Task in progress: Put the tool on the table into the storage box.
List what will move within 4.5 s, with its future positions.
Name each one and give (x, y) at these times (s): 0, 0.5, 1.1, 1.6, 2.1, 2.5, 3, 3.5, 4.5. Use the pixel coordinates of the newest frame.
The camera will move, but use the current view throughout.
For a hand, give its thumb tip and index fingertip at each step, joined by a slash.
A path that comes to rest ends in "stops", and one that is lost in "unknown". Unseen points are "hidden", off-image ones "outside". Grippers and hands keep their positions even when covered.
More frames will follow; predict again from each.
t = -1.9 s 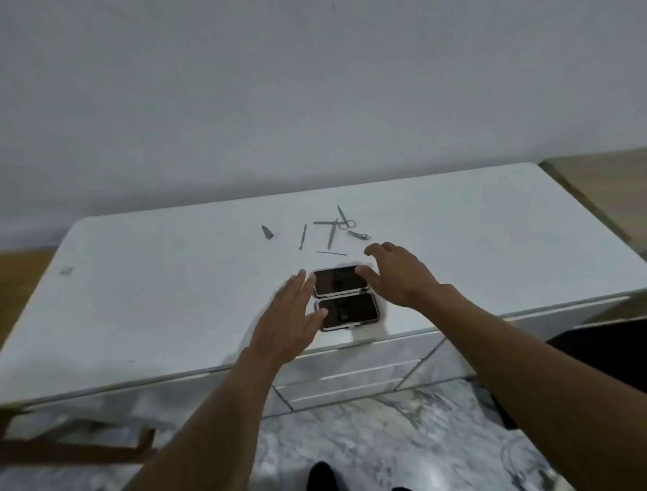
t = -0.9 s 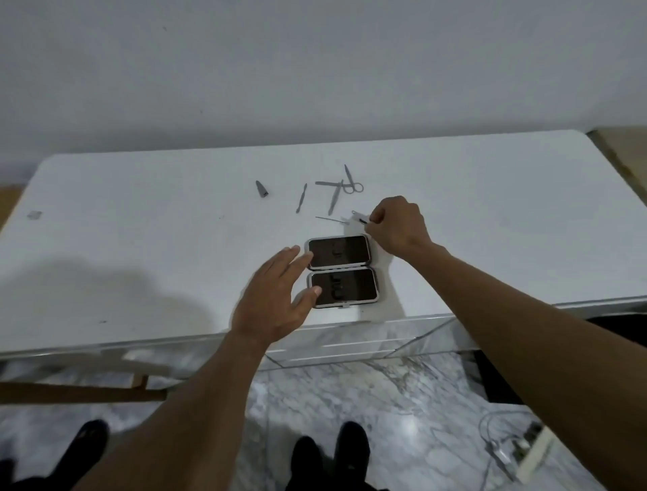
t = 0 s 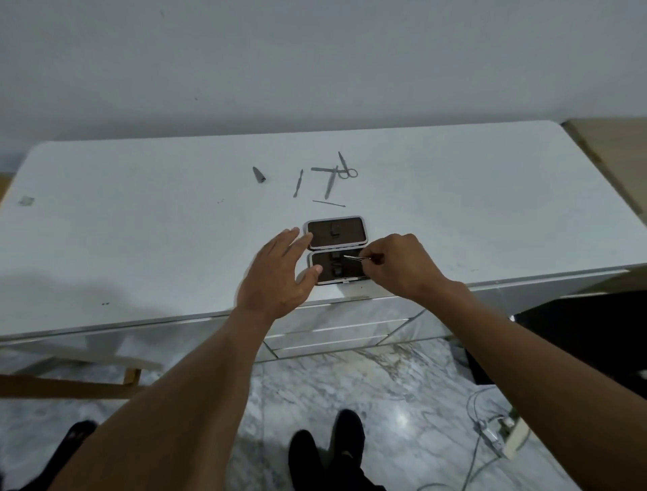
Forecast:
large silver nail clipper: (357, 258) (355, 260) (354, 260) (361, 265) (352, 269) (338, 271) stops
right hand: (369, 258)/(360, 258) (368, 255)/(359, 257) (358, 254)/(358, 260) (365, 264)/(360, 263) (364, 265)/(350, 264) (355, 268)/(345, 264) (363, 261)/(348, 241) (355, 239)/(347, 233) (287, 183)/(283, 177)

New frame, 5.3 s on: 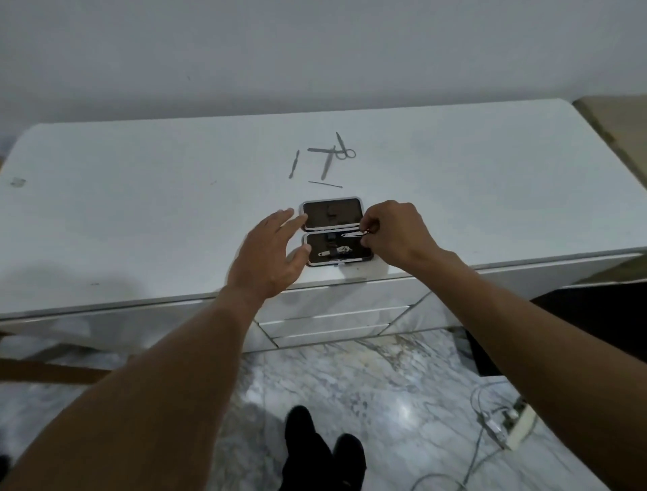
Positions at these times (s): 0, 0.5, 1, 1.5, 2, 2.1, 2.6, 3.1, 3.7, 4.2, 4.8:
small silver nail clipper: (354, 234) (343, 233) (328, 239) stops
small metal scissors: (344, 148) (344, 148) (344, 148) (344, 148) (344, 148) (342, 145) (342, 145) (357, 189) (364, 241) stops
right hand: (368, 237)/(360, 229) (348, 236)/(343, 227) (342, 235)/(338, 234) (342, 211)/(344, 219) (354, 154)/(353, 157) (351, 152)/(352, 149) (342, 155)/(355, 148) (366, 187)/(366, 177) (380, 241)/(372, 232) (381, 229)/(379, 237) (375, 234)/(372, 238)

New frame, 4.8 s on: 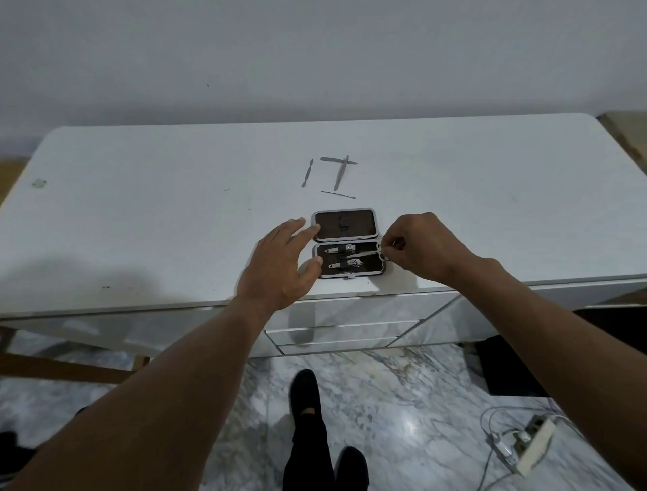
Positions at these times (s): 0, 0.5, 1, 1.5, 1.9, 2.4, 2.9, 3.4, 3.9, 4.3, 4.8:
small metal scissors: (373, 252) (357, 256) stops
metal tweezers: (342, 173) (342, 173) (342, 173) (342, 173) (342, 173) (342, 173) (342, 173) (350, 156) (356, 214) (359, 221) (354, 222)
right hand: (388, 247)/(384, 251) (372, 247)/(368, 253) (366, 249)/(360, 254) (368, 243)/(367, 250) (367, 245)/(363, 251) (365, 238)/(362, 244) (346, 172)/(354, 178) (346, 162)/(355, 159) (358, 214)/(373, 209) (374, 219)/(367, 218) (379, 214)/(363, 214)

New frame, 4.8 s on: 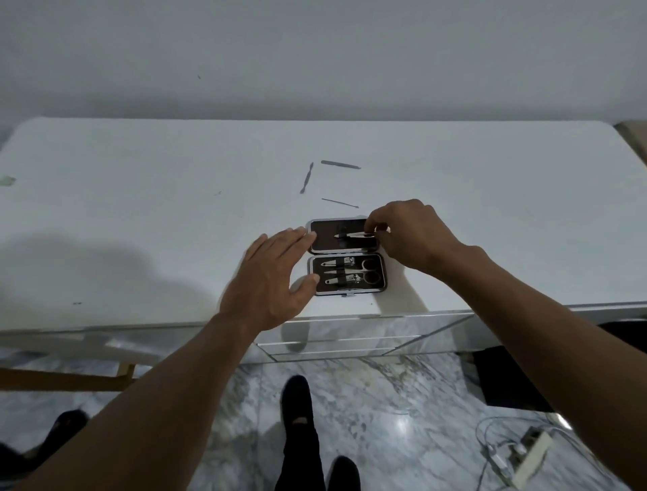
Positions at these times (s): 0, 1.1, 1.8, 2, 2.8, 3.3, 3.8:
metal tweezers: (357, 235) (339, 236) stops
flat metal nail file: (341, 164) (341, 164) (341, 164) (341, 164) (336, 170) (358, 236) (358, 242)
right hand: (385, 228)/(367, 227) (361, 233)/(355, 234) (364, 196)/(360, 200) (356, 176)/(357, 178) (347, 182)/(353, 181) (365, 237)/(362, 234) (371, 241)/(365, 240)

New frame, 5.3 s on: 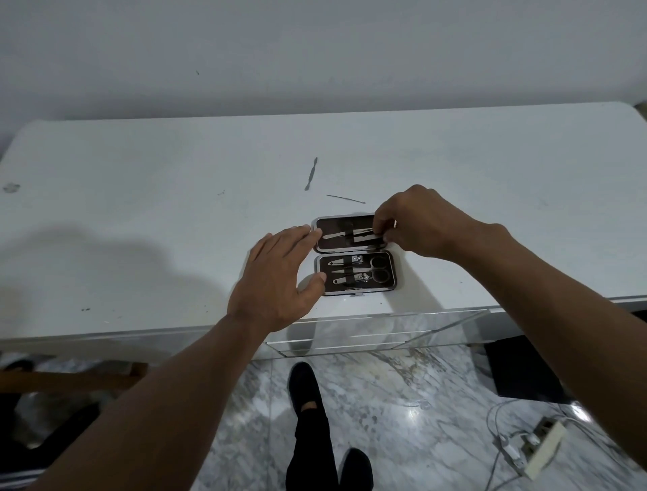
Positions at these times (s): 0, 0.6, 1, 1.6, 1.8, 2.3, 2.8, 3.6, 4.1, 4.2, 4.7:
flat metal nail file: (367, 238) (366, 238) (363, 239) (347, 241) stops
thin metal ear pick: (346, 198) (346, 198) (346, 198) (346, 198) (346, 198) (346, 198) (346, 198) (346, 198) (333, 192) (336, 192) (361, 205)
right hand: (394, 230)/(375, 231) (395, 229)/(375, 231) (391, 232)/(376, 236) (370, 236)/(359, 239) (366, 237)/(357, 239) (369, 237)/(358, 241) (365, 215)/(361, 220) (351, 189)/(346, 189) (344, 196)/(352, 188) (345, 194)/(355, 190) (374, 208)/(363, 203)

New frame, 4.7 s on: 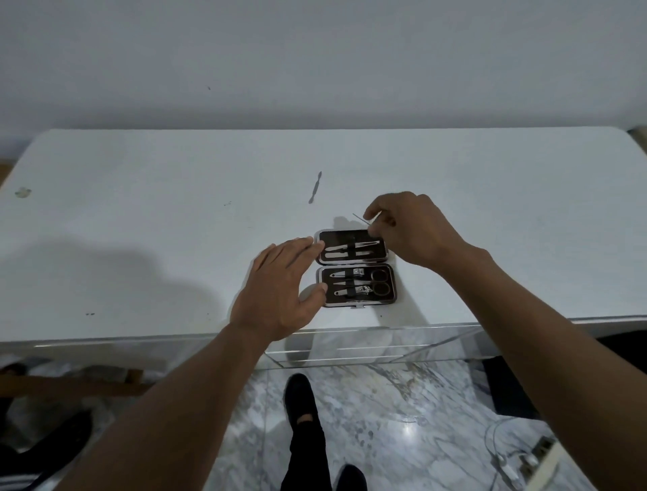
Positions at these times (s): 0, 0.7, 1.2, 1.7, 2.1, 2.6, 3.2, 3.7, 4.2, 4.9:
thin metal ear pick: (363, 220) (371, 234) (366, 237) (359, 239) (353, 239) stops
double-ended metal cuticle pusher: (315, 187) (315, 187) (315, 187) (315, 187) (315, 187) (315, 187) (315, 188) (325, 191) (352, 197) (378, 232)
right hand: (375, 222)/(366, 218) (391, 226)/(383, 229) (385, 227)/(376, 230) (390, 231)/(371, 233) (380, 227)/(361, 220) (373, 221)/(360, 217) (331, 179)/(312, 175) (345, 182)/(342, 182) (375, 202)/(379, 214) (406, 222)/(391, 231)

